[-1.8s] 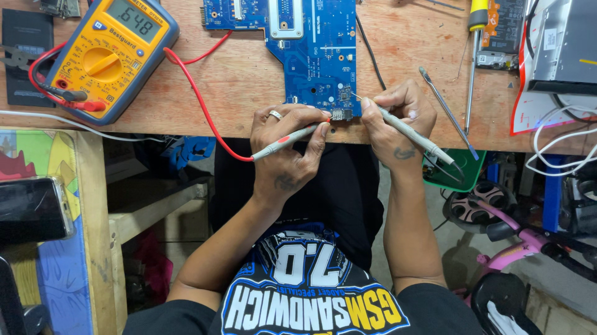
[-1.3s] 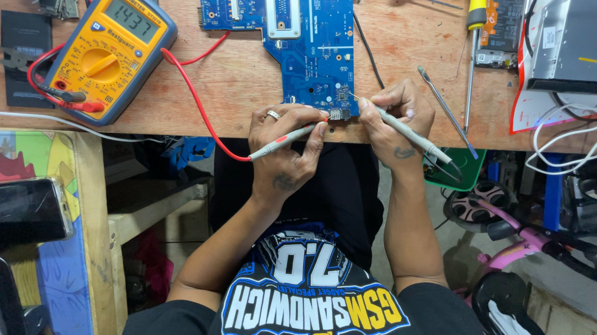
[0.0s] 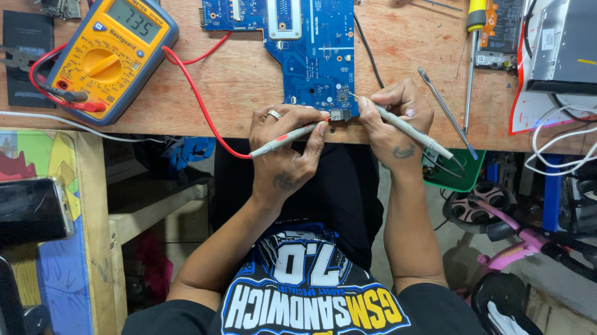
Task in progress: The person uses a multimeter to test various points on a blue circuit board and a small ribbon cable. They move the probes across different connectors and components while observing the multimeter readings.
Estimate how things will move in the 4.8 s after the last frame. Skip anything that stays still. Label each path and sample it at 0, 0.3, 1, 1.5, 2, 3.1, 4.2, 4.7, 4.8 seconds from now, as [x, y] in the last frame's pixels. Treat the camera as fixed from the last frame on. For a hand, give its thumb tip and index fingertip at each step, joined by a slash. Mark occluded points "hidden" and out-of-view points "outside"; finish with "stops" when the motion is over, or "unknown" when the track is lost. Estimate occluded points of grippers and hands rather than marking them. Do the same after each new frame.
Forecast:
grey multimeter probe with black lead: [405, 128] [405, 127] [408, 123] [415, 111] stops
right hand: [363, 98]/[378, 101] [363, 98]/[378, 101] [365, 94]/[378, 100] [365, 91]/[370, 91] [369, 91]/[374, 93] [369, 89]/[373, 92] [363, 92]/[366, 90] stops

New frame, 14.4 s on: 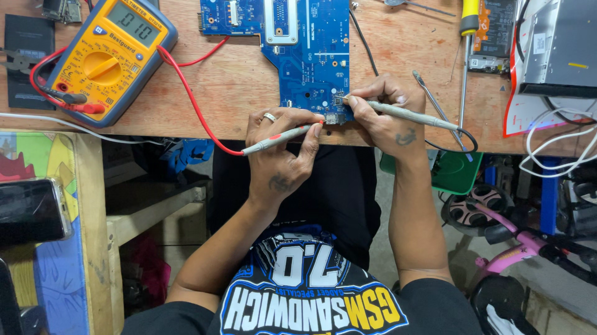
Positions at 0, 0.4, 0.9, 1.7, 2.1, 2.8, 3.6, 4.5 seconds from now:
grey multimeter probe with red lead: [282, 137] [281, 137] [282, 137] [282, 137] [281, 136] [276, 109] [272, 77] [277, 65]
grey multimeter probe with black lead: [403, 114] [402, 114] [402, 113] [402, 113] [403, 114] [402, 115] [426, 67] [405, 57]
left hand: [319, 125]/[319, 122] [318, 125]/[318, 122] [318, 125]/[318, 122] [318, 125]/[318, 122] [318, 124]/[319, 122] [318, 101]/[314, 86] [312, 68]/[309, 57] [316, 60]/[314, 56]
right hand: [353, 96]/[356, 95] [353, 96]/[356, 95] [352, 97]/[356, 96] [352, 97]/[356, 96] [353, 97]/[357, 97] [355, 95]/[364, 87] [366, 59]/[376, 54] [348, 49]/[363, 53]

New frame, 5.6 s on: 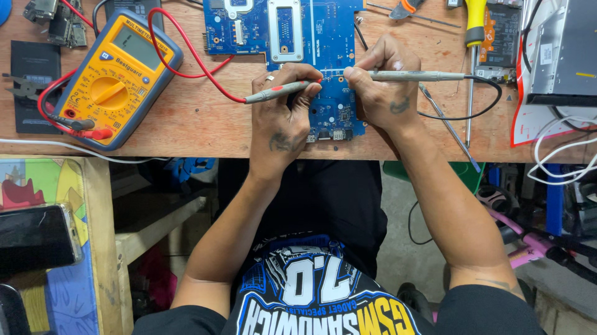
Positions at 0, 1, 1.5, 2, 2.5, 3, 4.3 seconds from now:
left hand: [322, 83]/[319, 80] [312, 88]/[321, 78] [314, 91]/[322, 83] [311, 93]/[322, 79] [321, 87]/[321, 77] [317, 80]/[314, 76] [326, 83]/[322, 76]

